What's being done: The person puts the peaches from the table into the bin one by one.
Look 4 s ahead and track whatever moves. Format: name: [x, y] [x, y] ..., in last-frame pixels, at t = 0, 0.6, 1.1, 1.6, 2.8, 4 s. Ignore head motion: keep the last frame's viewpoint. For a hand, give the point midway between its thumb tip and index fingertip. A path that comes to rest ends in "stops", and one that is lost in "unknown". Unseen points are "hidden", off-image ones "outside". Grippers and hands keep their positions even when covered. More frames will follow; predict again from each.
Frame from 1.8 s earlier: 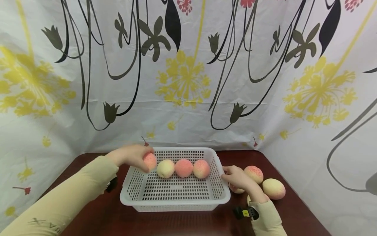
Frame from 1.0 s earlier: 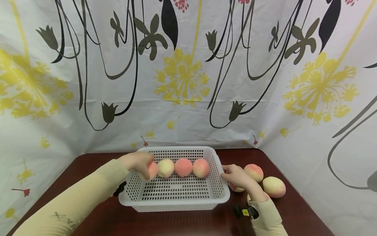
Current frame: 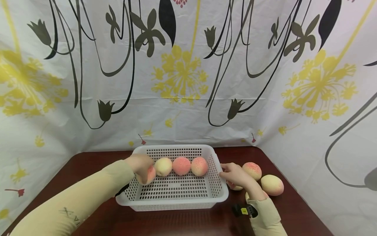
left hand: [149, 176] [149, 178] [149, 178] [151, 167] [118, 161] [131, 168]

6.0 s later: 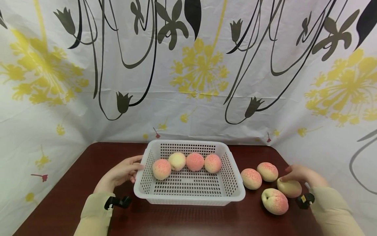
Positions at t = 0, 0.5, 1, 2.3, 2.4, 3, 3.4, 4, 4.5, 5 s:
pale yellow peach: hidden [288, 187] [289, 187] [290, 178] [289, 175] [271, 166] [259, 161] [237, 160] [219, 162] [204, 166]

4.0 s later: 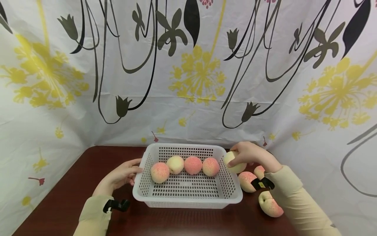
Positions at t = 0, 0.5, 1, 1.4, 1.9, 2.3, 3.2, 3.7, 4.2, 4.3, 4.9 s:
pale yellow peach: [235, 162] [218, 164] [203, 168] [194, 172] [184, 175] [174, 180] [162, 189] [158, 190] stops
right hand: [232, 162] [215, 161] [202, 168] [192, 173] [183, 174] [174, 180] [165, 191] [160, 191] [159, 191] [159, 190] [175, 167]

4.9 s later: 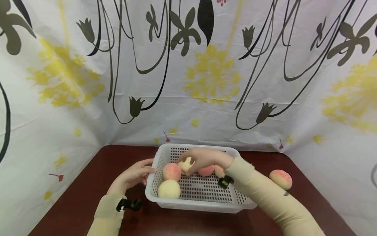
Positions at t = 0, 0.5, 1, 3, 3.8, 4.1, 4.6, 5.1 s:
red-blushed yellow peach: [280, 180] [280, 180] [280, 180] hidden [281, 171] [274, 167] [266, 164] [258, 161]
right hand: [186, 169] [245, 142] [275, 160] unknown

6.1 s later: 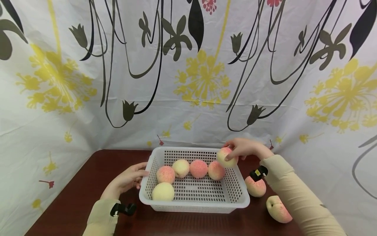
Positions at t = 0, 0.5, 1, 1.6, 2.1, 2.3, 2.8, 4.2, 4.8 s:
red-blushed yellow peach: [227, 157] [212, 163] [198, 170] [189, 177] [186, 180] [185, 181] [184, 182] [181, 184] [181, 184]
right hand: [227, 153] [211, 159] [198, 170] [189, 177] [188, 180] [187, 181] [185, 183] stops

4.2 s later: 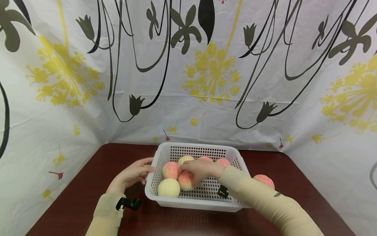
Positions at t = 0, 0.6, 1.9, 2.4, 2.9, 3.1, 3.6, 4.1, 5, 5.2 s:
pink speckled peach: [264, 183] [264, 183] [264, 183] [264, 183] [267, 187] [267, 187] [266, 187] [267, 186] [274, 175] [274, 174]
right hand: [190, 181] [190, 180] [245, 155] [263, 175] [265, 180] [265, 181] [264, 182] [265, 181] [270, 169] [271, 168]

